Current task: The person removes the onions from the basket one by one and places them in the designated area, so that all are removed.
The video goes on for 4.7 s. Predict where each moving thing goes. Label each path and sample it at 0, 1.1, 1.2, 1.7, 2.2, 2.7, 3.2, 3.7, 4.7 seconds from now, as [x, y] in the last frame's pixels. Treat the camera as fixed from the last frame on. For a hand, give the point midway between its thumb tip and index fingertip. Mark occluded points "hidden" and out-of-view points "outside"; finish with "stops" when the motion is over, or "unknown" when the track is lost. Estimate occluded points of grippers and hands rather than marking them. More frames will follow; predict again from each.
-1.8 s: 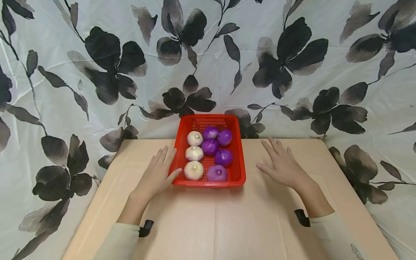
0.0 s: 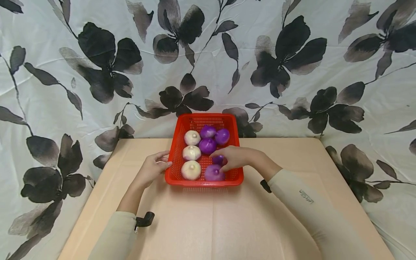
light purple onion: [214, 173] [210, 174] [210, 174] [214, 168] [227, 148] [246, 135] [255, 137] [251, 142] [250, 143]
right hand: [213, 167] [207, 177] [206, 177] [211, 169] [225, 148] [246, 135] [254, 136] [251, 141] [250, 142]

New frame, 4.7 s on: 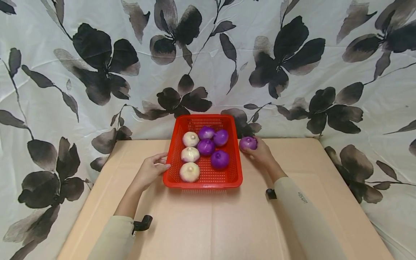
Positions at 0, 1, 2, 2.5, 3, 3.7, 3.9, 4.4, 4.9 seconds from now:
dark purple onion: [220, 160] [220, 160] [220, 160] [220, 160] [217, 160] [216, 160] [216, 159] [217, 152] [235, 134]
right hand: [249, 142] [252, 142] [225, 143] [215, 154] [214, 160] [213, 161] [213, 161] [214, 153] [232, 135]

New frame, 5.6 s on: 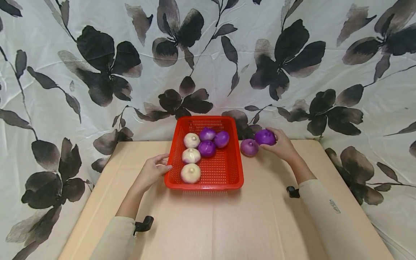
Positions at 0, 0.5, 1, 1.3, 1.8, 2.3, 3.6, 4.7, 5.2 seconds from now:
dark purple onion: [265, 138] [269, 144] [269, 145] stops
right hand: [264, 137] [270, 142] [270, 144] [269, 144] [269, 144] [269, 144] [270, 139] [226, 133] [203, 143]

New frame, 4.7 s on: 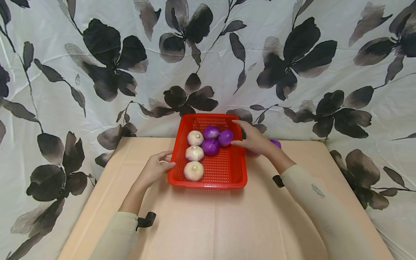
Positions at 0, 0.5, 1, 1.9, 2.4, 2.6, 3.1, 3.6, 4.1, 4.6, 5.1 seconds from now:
white onion: [194, 170] [194, 170] [194, 170] [192, 172] [192, 174] [192, 174] [195, 165] [207, 151] [228, 140] [263, 139] [287, 140]
right hand: [231, 132] [207, 142] [195, 157] [189, 171] [188, 176] [189, 176] [192, 165] [205, 150] [227, 139] [264, 139] [289, 138]

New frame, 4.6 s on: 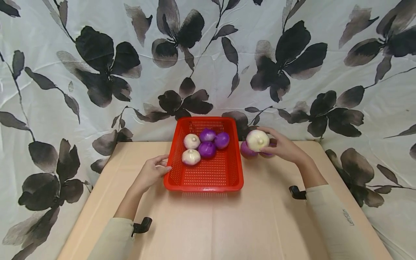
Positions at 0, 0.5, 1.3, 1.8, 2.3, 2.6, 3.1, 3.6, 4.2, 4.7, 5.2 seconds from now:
white onion: [257, 141] [282, 141] [289, 146] [287, 148] stops
right hand: [258, 140] [284, 139] [292, 144] stops

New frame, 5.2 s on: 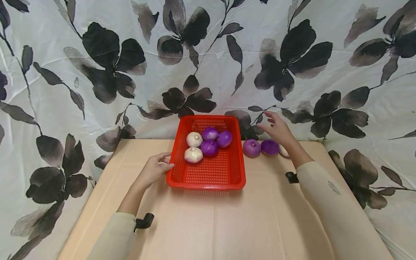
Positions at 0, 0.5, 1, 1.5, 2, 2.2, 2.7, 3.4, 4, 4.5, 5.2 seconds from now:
purple onion: [224, 139] [224, 139] [224, 139] [223, 140] [223, 139] [223, 139] [223, 137] [228, 128] [256, 122] [285, 127] [310, 142]
right hand: [261, 118] [234, 120] [219, 125] [216, 134] [220, 139] [220, 140] [221, 136] [227, 127] [255, 121] [286, 126] [314, 140]

